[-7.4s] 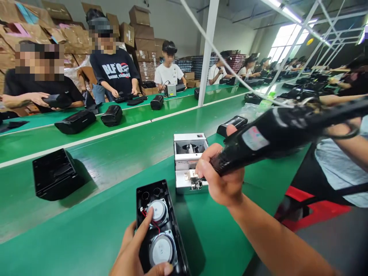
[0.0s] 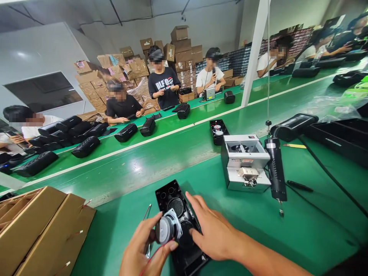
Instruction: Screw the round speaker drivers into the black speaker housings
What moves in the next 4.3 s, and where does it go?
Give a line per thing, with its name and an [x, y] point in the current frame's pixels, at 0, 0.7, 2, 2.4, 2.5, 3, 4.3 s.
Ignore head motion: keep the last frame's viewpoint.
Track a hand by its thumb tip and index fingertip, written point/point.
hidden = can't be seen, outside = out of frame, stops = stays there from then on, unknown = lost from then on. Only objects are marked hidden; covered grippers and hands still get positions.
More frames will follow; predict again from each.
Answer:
black electric screwdriver: [277, 170] [277, 170] [275, 168] [298, 155] [294, 150] [255, 145] [293, 137]
black speaker housing: [181, 228] [220, 212] hidden [227, 198] [227, 198] [226, 201] [225, 192]
round silver speaker driver: [168, 228] [203, 219] hidden [211, 208] [212, 208] [215, 210] [213, 211]
left hand: [176, 236]/[164, 216] [201, 226]/[202, 209] unknown
right hand: [200, 235]/[189, 196] [246, 263]/[219, 212] [273, 176]/[281, 170] [285, 165]/[285, 161] [273, 158]/[279, 151] [241, 153]/[250, 146] [256, 152]/[267, 144]

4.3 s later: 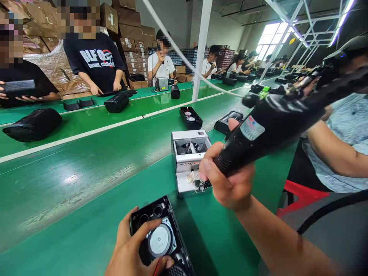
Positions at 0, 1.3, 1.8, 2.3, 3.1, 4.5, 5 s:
black electric screwdriver: [250, 138] [187, 188] [247, 164] outside [211, 153] [295, 136] [308, 145]
black speaker housing: [163, 244] [162, 251] [155, 254] [182, 221] [166, 254] [169, 233] [179, 240]
round silver speaker driver: [160, 239] [162, 240] [161, 242] [161, 242] [161, 241] [163, 238] [171, 233]
left hand: [160, 249]/[159, 224] [163, 255]/[162, 223] [150, 269]/[157, 224] unknown
right hand: [206, 159]/[219, 147] [157, 219]/[164, 188] [192, 189]/[212, 170] [313, 134]/[333, 109] [192, 170]/[197, 139] [244, 149]/[271, 120] [229, 161]/[264, 122]

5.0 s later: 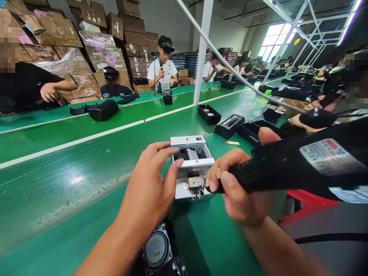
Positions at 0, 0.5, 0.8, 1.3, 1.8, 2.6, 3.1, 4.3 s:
black electric screwdriver: [293, 165] [205, 156] [197, 163] [180, 161] [179, 163] [181, 168] [183, 179] [283, 163]
left hand: [177, 164]/[176, 150] [155, 258]/[151, 236] [154, 255]/[150, 234] [154, 255]/[151, 234] [159, 251]/[151, 234] [159, 250]/[152, 236] [159, 250]/[153, 234] [158, 244]/[152, 230]
right hand: [221, 173]/[254, 135] [171, 190]/[184, 186] [152, 200]/[164, 196] [146, 200]/[160, 184] [145, 204]/[161, 186] [150, 205]/[165, 186] [150, 215]/[161, 186] [209, 180]/[236, 148]

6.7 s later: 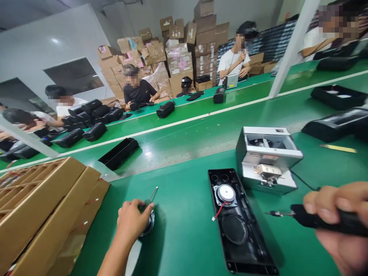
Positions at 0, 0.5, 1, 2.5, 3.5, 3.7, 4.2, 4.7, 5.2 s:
black electric screwdriver: hidden outside outside [359, 132] [290, 157] [300, 165] [302, 164] [331, 163] outside
black speaker housing: [237, 219] [237, 219] [237, 219] hidden [230, 202] [229, 202] [230, 202] [233, 198] [233, 198]
round silver speaker driver: [146, 222] [184, 223] [235, 224] hidden [235, 210] [234, 211] [234, 211] [235, 205] [234, 207]

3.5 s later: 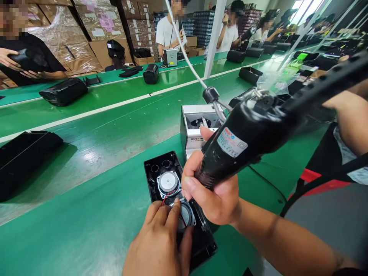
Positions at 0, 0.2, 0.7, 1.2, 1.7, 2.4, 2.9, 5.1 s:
black electric screwdriver: [233, 146] [244, 156] [245, 153] [278, 149] outside outside [229, 125] outside
black speaker housing: [178, 207] [177, 208] [178, 207] [179, 206] [179, 206] [179, 206] [179, 206] [174, 198]
round silver speaker driver: [183, 215] [183, 216] [184, 216] [183, 213] [182, 217] [182, 217] [182, 217] [177, 209]
left hand: [181, 225]/[180, 205] [182, 225]/[181, 206] [182, 225]/[181, 206] [181, 217]/[178, 201] [175, 197]/[186, 204] [183, 155]/[189, 165] [180, 214]/[172, 195] [171, 209]/[171, 198]
right hand: [186, 182]/[199, 191] [187, 185]/[205, 200] [190, 184]/[198, 188] [208, 179]/[218, 166] [289, 161]/[328, 117] [286, 139]/[351, 89] [208, 146]/[219, 130] [243, 138]/[278, 121]

